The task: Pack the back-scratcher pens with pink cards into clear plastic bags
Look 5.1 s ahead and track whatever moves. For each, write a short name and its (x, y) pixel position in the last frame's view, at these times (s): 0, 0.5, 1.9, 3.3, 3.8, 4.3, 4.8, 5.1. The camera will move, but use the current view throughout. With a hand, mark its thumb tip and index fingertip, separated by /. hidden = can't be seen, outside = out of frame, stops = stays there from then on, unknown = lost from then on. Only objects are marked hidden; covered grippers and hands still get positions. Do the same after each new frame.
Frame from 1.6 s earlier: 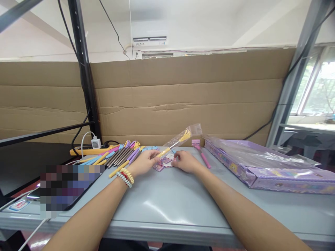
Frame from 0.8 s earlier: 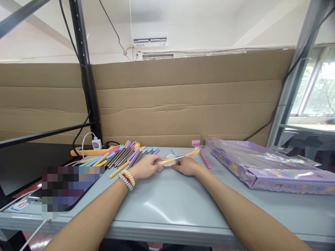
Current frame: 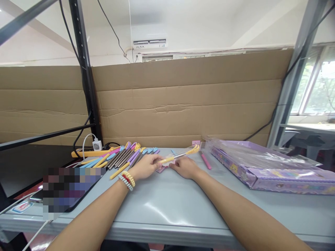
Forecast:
yellow back-scratcher pen in clear plastic bag: (179, 155) (178, 154) (169, 133) (162, 129) (166, 132) (173, 138) (152, 126) (168, 143)
pink card with white back: hidden hidden hidden hidden hidden hidden (178, 159) (179, 148)
left hand: (164, 164)/(167, 164) (165, 163)/(166, 163) (160, 152)/(159, 149) (156, 146)/(154, 145) (158, 148)/(156, 147) (161, 153)/(160, 150) (151, 145)/(149, 149) (155, 155)/(154, 158)
right hand: (170, 163)/(177, 169) (170, 161)/(177, 167) (169, 161)/(176, 167) (186, 172)/(182, 166) (187, 171)/(182, 167) (186, 165)/(180, 164) (183, 163)/(176, 156) (177, 150)/(175, 149)

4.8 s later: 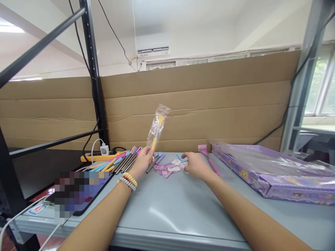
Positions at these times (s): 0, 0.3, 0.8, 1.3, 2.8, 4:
yellow back-scratcher pen in clear plastic bag: (158, 130) (174, 147) (170, 152) (168, 152) (173, 157) (170, 157)
pink card with white back: (184, 164) (185, 153) (193, 151) (194, 146) (195, 149) (195, 150)
pink card with white back: hidden (181, 158) (195, 165) stops
left hand: (157, 149)/(155, 153) (161, 159)/(160, 163) (156, 159)/(155, 165) (154, 158)/(152, 164) (157, 161)/(156, 166) (155, 160)/(154, 166)
right hand: (189, 168)/(182, 161) (183, 155)/(181, 153) (191, 146)/(191, 149) (196, 145)/(193, 147) (197, 152)/(199, 155) (196, 153)/(196, 151)

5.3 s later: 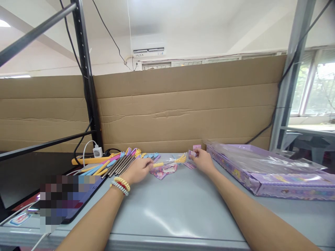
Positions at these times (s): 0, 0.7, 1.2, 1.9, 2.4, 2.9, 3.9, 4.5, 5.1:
yellow back-scratcher pen in clear plastic bag: (170, 162) (170, 164) (170, 166) (169, 161) (165, 157) (164, 155) (167, 162) (169, 163) (166, 165)
left hand: (153, 164)/(152, 170) (153, 165)/(153, 170) (154, 165)/(152, 171) (153, 162)/(149, 169) (149, 157)/(146, 166) (147, 158)/(145, 165) (151, 161)/(148, 167) (154, 163)/(150, 170) (156, 175)/(149, 172)
right hand: (191, 156)/(192, 156) (193, 157)/(194, 157) (189, 154)/(195, 157) (189, 155)/(191, 152) (187, 156)/(189, 151) (186, 155)/(187, 155) (185, 159)/(186, 154) (193, 151)/(194, 156) (189, 156)/(188, 155)

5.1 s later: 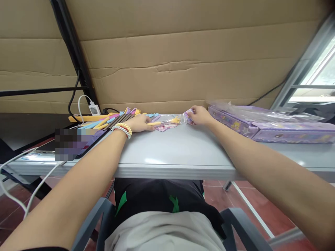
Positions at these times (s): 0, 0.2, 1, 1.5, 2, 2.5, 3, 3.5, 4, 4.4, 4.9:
pink card with white back: (189, 115) (189, 115) (192, 113) (189, 114) (186, 118) (186, 119) stops
right hand: (189, 114)/(188, 114) (189, 114)/(190, 115) (193, 113)/(192, 111) (187, 115)/(190, 111) (184, 119)/(189, 120) (184, 118)/(181, 110) (184, 121)/(180, 121) (183, 126)/(180, 113) (179, 127)/(186, 126) (179, 128)/(184, 127) (186, 121)/(188, 122)

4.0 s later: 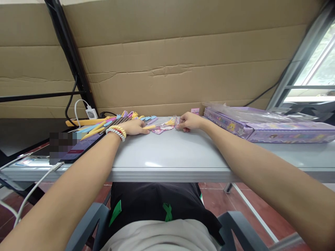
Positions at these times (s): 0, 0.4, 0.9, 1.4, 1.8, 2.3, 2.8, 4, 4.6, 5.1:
pink card with white back: (179, 123) (179, 124) (180, 122) (180, 122) (180, 122) (179, 121) (179, 120) (181, 116) (180, 121) (181, 119)
left hand: (150, 132)/(143, 133) (150, 132)/(144, 132) (150, 132)/(144, 132) (150, 132)/(143, 132) (150, 133)/(143, 133) (150, 133)/(144, 132) (151, 133)/(144, 133) (153, 129)/(144, 130) stops
right hand: (176, 129)/(182, 128) (176, 130)/(181, 128) (182, 123)/(184, 124) (181, 125)/(184, 125) (181, 126)/(183, 126) (181, 127)/(183, 126) (184, 125)/(184, 121) (188, 118)/(185, 116) (180, 110)/(178, 116) (179, 116)/(179, 112)

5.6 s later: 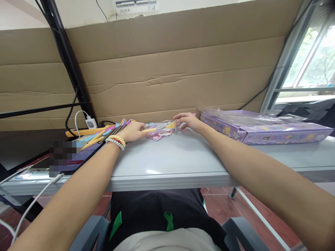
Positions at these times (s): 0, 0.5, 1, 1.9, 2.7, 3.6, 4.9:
yellow back-scratcher pen in clear plastic bag: (161, 128) (160, 130) (161, 131) (162, 128) (163, 120) (163, 124) (161, 119)
pink card with white back: (178, 126) (178, 127) (179, 129) (181, 126) (182, 115) (181, 119) hidden
left hand: (152, 134)/(143, 135) (153, 134)/(142, 136) (153, 137)/(146, 138) (152, 133)/(145, 135) (151, 128)/(146, 131) (152, 130)/(147, 130) (129, 105)/(141, 107)
right hand: (177, 122)/(173, 120) (173, 127)/(173, 122) (175, 129)/(172, 124) (180, 124)/(175, 119) (181, 105)/(183, 117) (181, 115)/(178, 115) (183, 124)/(179, 124)

